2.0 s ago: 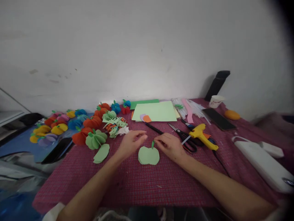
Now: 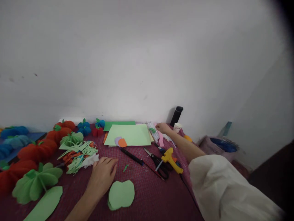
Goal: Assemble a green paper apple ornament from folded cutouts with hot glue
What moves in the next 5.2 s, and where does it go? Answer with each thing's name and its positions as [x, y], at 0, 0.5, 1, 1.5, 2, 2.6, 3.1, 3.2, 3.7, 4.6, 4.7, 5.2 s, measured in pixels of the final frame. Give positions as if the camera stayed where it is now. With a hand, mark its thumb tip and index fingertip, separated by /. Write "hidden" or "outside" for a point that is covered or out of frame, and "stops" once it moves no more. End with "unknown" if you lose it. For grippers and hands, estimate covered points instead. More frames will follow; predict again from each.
small green paper leaf: hidden hidden hidden hidden hidden [128, 178] [129, 176] [129, 176] [130, 175] [128, 186] [128, 187] [127, 190]
left hand: [116, 164]/[119, 161] [117, 165]/[121, 163] [117, 165]/[120, 162] [117, 165]/[119, 162] [115, 163]/[118, 159] [133, 178]/[133, 171] [123, 170]/[125, 167] [126, 173]/[126, 171] [121, 176]/[122, 171] [118, 189]/[115, 192] [118, 187]/[117, 184] [121, 198]/[123, 198]

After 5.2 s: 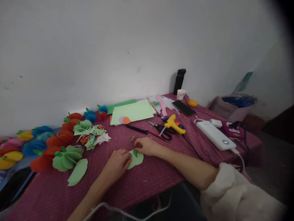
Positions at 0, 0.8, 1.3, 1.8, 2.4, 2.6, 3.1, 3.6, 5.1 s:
yellow hot glue gun: [172, 123] [172, 123] [165, 127] [157, 128] [155, 128] [155, 128] [155, 128] [155, 128] [158, 128]
black-handled scissors: [159, 128] [159, 128] [159, 128] [159, 128] [159, 128] [159, 128] [164, 129] [166, 130] [207, 125]
blue and black utility knife: [164, 118] [164, 118] [164, 118] [171, 122] [169, 121] [171, 121] [178, 123] stops
left hand: [131, 159]/[132, 159] [173, 146]/[174, 143] [172, 136]/[175, 137] [166, 136]/[166, 136] [163, 136]/[163, 135] [163, 136]/[162, 134] [163, 136]/[163, 135] [163, 136]/[163, 134] [167, 139]/[168, 137]
right hand: [137, 149]/[135, 147] [176, 130]/[178, 127] [171, 135]/[173, 131] [175, 131]/[173, 128] [173, 125]/[176, 125] [176, 126]/[179, 124] [170, 130]/[173, 128] [169, 136]/[173, 135] [168, 145]/[161, 129]

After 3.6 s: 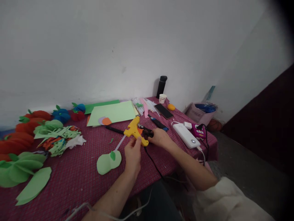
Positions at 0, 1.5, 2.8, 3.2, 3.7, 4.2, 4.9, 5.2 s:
yellow hot glue gun: [134, 130] [137, 130] [120, 138] stops
black-handled scissors: [146, 132] [180, 127] [180, 127] hidden hidden hidden hidden hidden
left hand: [141, 137]/[142, 136] [144, 140]/[146, 138] [112, 156]/[111, 154] [114, 160]/[113, 150] [112, 157]/[111, 156] [113, 164]/[113, 153] [108, 158]/[110, 152] [109, 156]/[111, 144]
right hand: [148, 137]/[152, 137] [145, 146]/[140, 130] [115, 148]/[115, 145] stops

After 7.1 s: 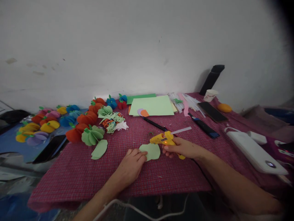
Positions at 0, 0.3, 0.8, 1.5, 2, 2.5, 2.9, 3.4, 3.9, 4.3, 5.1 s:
left hand: [143, 162]/[146, 162] [145, 164]/[149, 164] [146, 165]/[150, 165] [147, 165]/[150, 165] [147, 165]/[150, 165] [146, 165]/[150, 165] [146, 166]/[149, 165] [143, 159]/[146, 159] [145, 162]/[147, 160] [145, 163]/[148, 161] [141, 157]/[145, 155]

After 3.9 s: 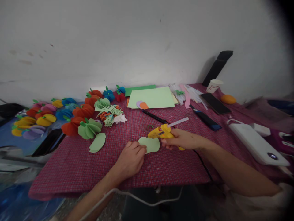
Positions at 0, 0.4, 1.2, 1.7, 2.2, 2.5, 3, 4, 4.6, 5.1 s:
left hand: [144, 155]/[146, 153] [143, 156]/[147, 154] [140, 151]/[144, 148] [140, 151]/[143, 148] [140, 150]/[142, 149] stops

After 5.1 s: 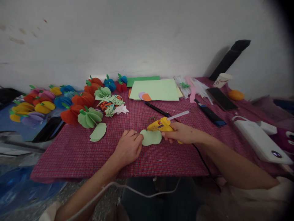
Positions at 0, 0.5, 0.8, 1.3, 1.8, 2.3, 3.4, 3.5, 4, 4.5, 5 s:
yellow hot glue gun: [164, 125] [164, 126] [165, 126] [164, 126] [181, 114] [192, 117] [163, 126] [163, 127] [165, 125] [164, 126] [163, 127]
left hand: [141, 142]/[142, 142] [141, 142]/[142, 141] [141, 142]/[142, 141] [141, 142]/[142, 141] [138, 137]/[141, 134] [130, 128]/[129, 127] [140, 141]/[140, 145] stops
right hand: [161, 134]/[166, 139] [163, 135]/[168, 140] [163, 135]/[168, 140] [162, 135]/[167, 140] [178, 126]/[175, 124] [193, 125]/[193, 116] [162, 135]/[163, 138] [162, 135]/[163, 138] [163, 134]/[164, 138] [163, 134]/[165, 138] [161, 135]/[164, 139]

